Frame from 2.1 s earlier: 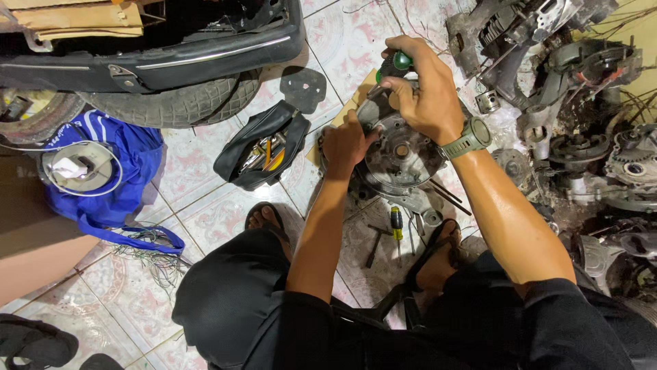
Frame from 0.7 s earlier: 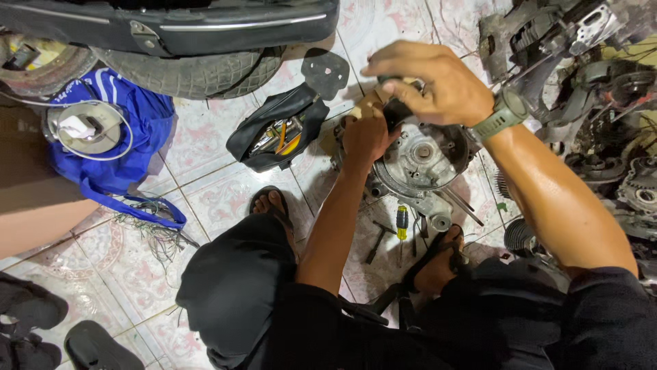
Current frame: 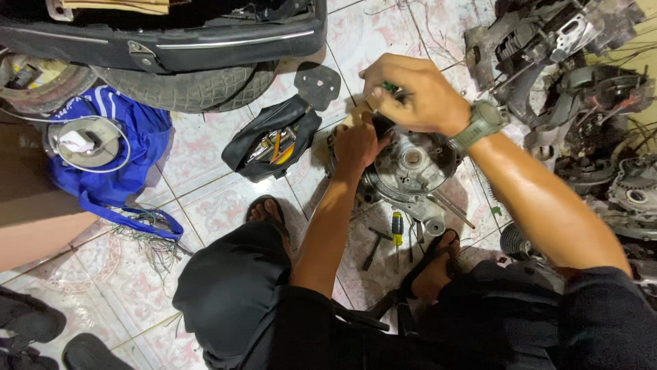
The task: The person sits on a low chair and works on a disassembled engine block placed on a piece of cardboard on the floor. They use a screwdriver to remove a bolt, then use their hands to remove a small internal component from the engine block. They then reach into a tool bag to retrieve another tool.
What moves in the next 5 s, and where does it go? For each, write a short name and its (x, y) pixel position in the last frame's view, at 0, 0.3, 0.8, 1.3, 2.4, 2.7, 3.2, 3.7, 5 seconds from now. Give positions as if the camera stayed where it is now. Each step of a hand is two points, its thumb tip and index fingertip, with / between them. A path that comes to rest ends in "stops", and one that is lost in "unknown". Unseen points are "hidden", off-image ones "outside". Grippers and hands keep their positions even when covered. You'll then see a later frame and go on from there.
grey metal engine block: (404, 164) (406, 157) (402, 159) (403, 159) (402, 156) (403, 152) (404, 150) (402, 154) (410, 159)
green and black screwdriver: (389, 90) (377, 87) (363, 78) hidden (476, 144) (488, 145) (489, 161) (471, 184) (478, 208)
left hand: (392, 136)/(366, 119) (391, 134)/(367, 115) (392, 136)/(368, 111) (393, 134)/(366, 117) (339, 119)/(332, 136) (321, 150)/(321, 157) (332, 159)/(333, 160) (333, 143)/(329, 156) (342, 144)/(332, 157)
right hand: (377, 87)/(372, 92) (362, 82)/(368, 91) (352, 75)/(360, 89) (367, 81)/(382, 97) (466, 142)/(469, 136) (470, 135)/(478, 137) (475, 135)/(485, 122) (456, 140)/(462, 138) (443, 192)/(448, 180)

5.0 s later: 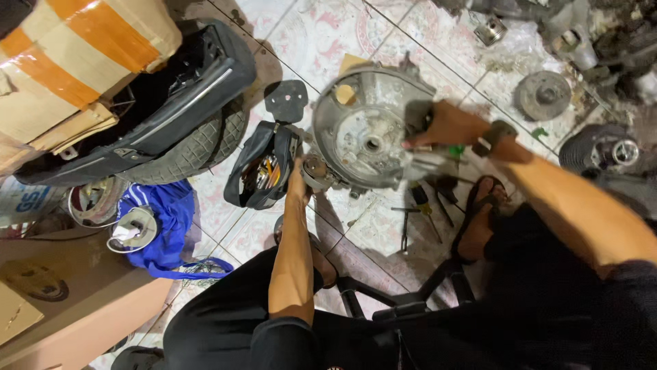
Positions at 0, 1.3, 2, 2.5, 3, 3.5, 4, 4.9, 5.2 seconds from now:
grey metal engine block: (370, 131) (360, 112) (361, 114) (362, 113) (367, 107) (374, 109) (374, 112) stops
green and black screwdriver: (452, 150) hidden hidden hidden hidden hidden (447, 175) (419, 178) (408, 184)
left hand: (304, 147)/(312, 159) (305, 133)/(316, 134) (310, 129)/(318, 135) (313, 134)/(313, 139) (321, 156)/(314, 157) (351, 168)/(341, 163) (348, 178)/(341, 173) (368, 196)/(358, 193) (363, 195)/(359, 195)
right hand: (401, 152)/(413, 134) (409, 132)/(400, 83) (414, 126)/(401, 76) (418, 129)/(409, 75) (416, 133)/(427, 100) (427, 140)/(433, 135) (421, 142)/(426, 138) (431, 169)/(432, 173) (410, 184)/(416, 180)

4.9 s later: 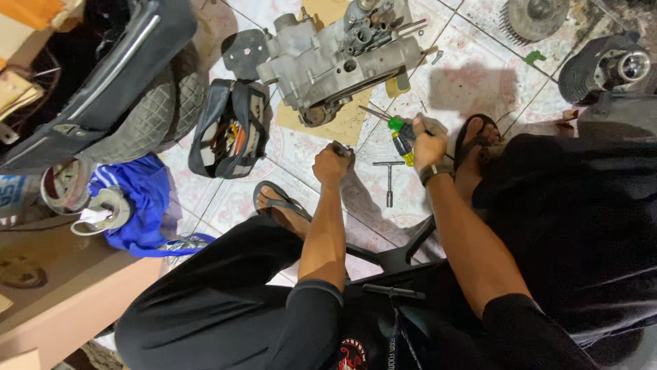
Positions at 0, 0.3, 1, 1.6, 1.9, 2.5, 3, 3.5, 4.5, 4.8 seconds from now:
green and black screwdriver: (398, 125) (385, 133) (378, 163) (371, 160) stops
left hand: (348, 153)/(338, 152) (345, 154)/(342, 154) (352, 156)/(341, 153) (337, 150)/(335, 151) (342, 148)/(340, 147) (354, 129)/(356, 124) (353, 135)/(353, 135) (342, 139)/(345, 139) (305, 138)/(339, 133) (295, 152)/(335, 139)
right hand: (411, 114)/(415, 118) (388, 133)/(396, 128) (369, 175)/(377, 161) (363, 171)/(384, 142) (367, 159)/(379, 149) (367, 119)/(364, 115) (353, 138)/(356, 134) (356, 135)/(358, 130) (347, 142)/(336, 132) (370, 137)/(372, 140)

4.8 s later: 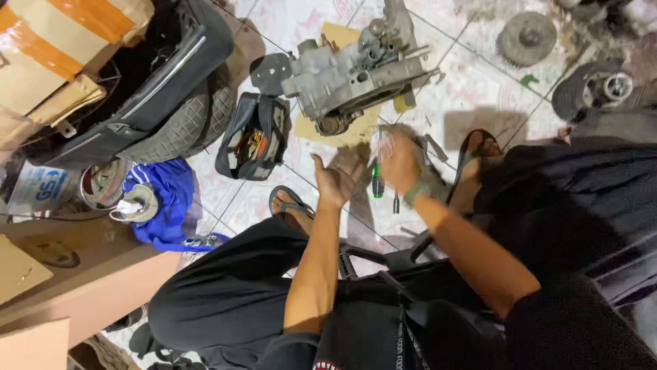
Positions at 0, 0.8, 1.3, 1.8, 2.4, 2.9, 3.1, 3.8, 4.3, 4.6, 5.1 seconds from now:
small curved metal piece: (439, 77) (439, 77) (439, 77) (439, 77) (439, 77) (439, 77) (439, 77) (439, 77) (439, 77) (438, 84) (446, 20)
left hand: (312, 155)/(348, 145) (344, 130)/(379, 122) (336, 122)/(371, 120) (336, 141)/(352, 141) (348, 115)/(341, 110) (345, 110)/(341, 82) (342, 107)/(341, 84) (341, 103)/(339, 82) (344, 104)/(343, 82) (344, 103)/(344, 84) (337, 107)/(339, 79)
right hand: (379, 142)/(381, 145) (405, 125)/(399, 130) (440, 113)/(429, 121) (416, 141)/(414, 145) (418, 124)/(415, 125) (432, 119)/(430, 115) (432, 123)/(432, 119) (402, 149)/(401, 146) (439, 95)/(438, 80) (431, 95)/(436, 92) (436, 30)/(436, 16)

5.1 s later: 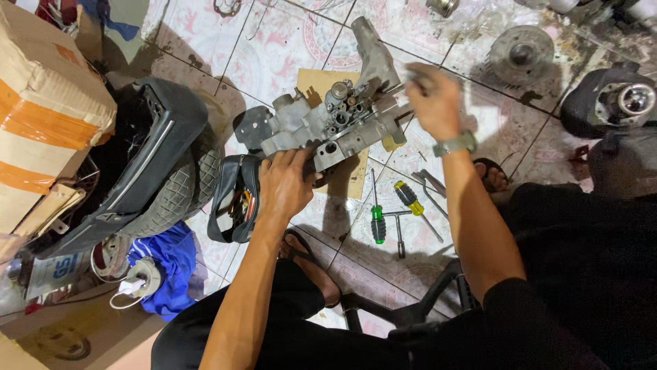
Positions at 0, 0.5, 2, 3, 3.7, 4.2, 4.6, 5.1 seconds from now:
small curved metal piece: (413, 78) (358, 82) (351, 87) hidden hidden hidden hidden hidden
left hand: (313, 177)/(310, 149) (321, 175)/(314, 150) (318, 173)/(316, 150) (319, 174)/(316, 150) (319, 174)/(315, 150) (318, 175)/(316, 149) (329, 153)/(313, 125) (348, 128)/(333, 87)
right hand: (407, 83)/(404, 67) (361, 89)/(353, 80) (354, 90)/(349, 82) (347, 125)/(348, 79) (348, 123)/(345, 76) (362, 102)/(347, 79) (355, 91)/(348, 80) (355, 102)/(360, 100)

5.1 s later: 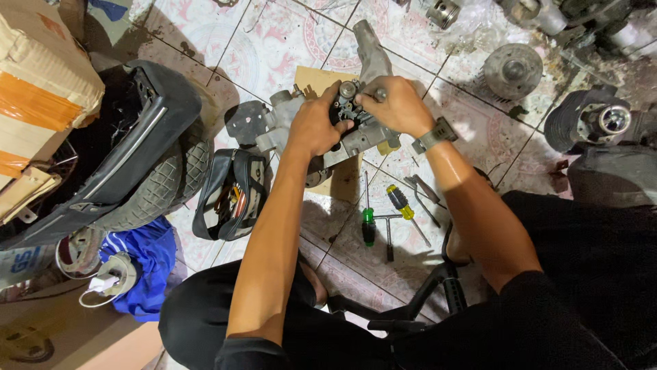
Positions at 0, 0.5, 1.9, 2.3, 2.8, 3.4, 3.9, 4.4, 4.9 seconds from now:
grey metal engine block: (331, 124) (326, 124) (322, 125) (320, 126) (316, 126) (321, 128) (328, 124) stops
left hand: (350, 125)/(337, 84) (351, 126)/(338, 87) (352, 125)/(335, 83) (352, 122)/(339, 90) (343, 107)/(314, 79) (329, 125)/(310, 102) (356, 124)/(338, 78) stops
right hand: (360, 99)/(364, 98) (357, 105)/(358, 102) (348, 103)/(361, 104) (353, 104)/(362, 102) (437, 126)/(431, 119) (385, 181)/(382, 178) (398, 161)/(398, 160) (387, 83)/(382, 78) (353, 104)/(363, 100)

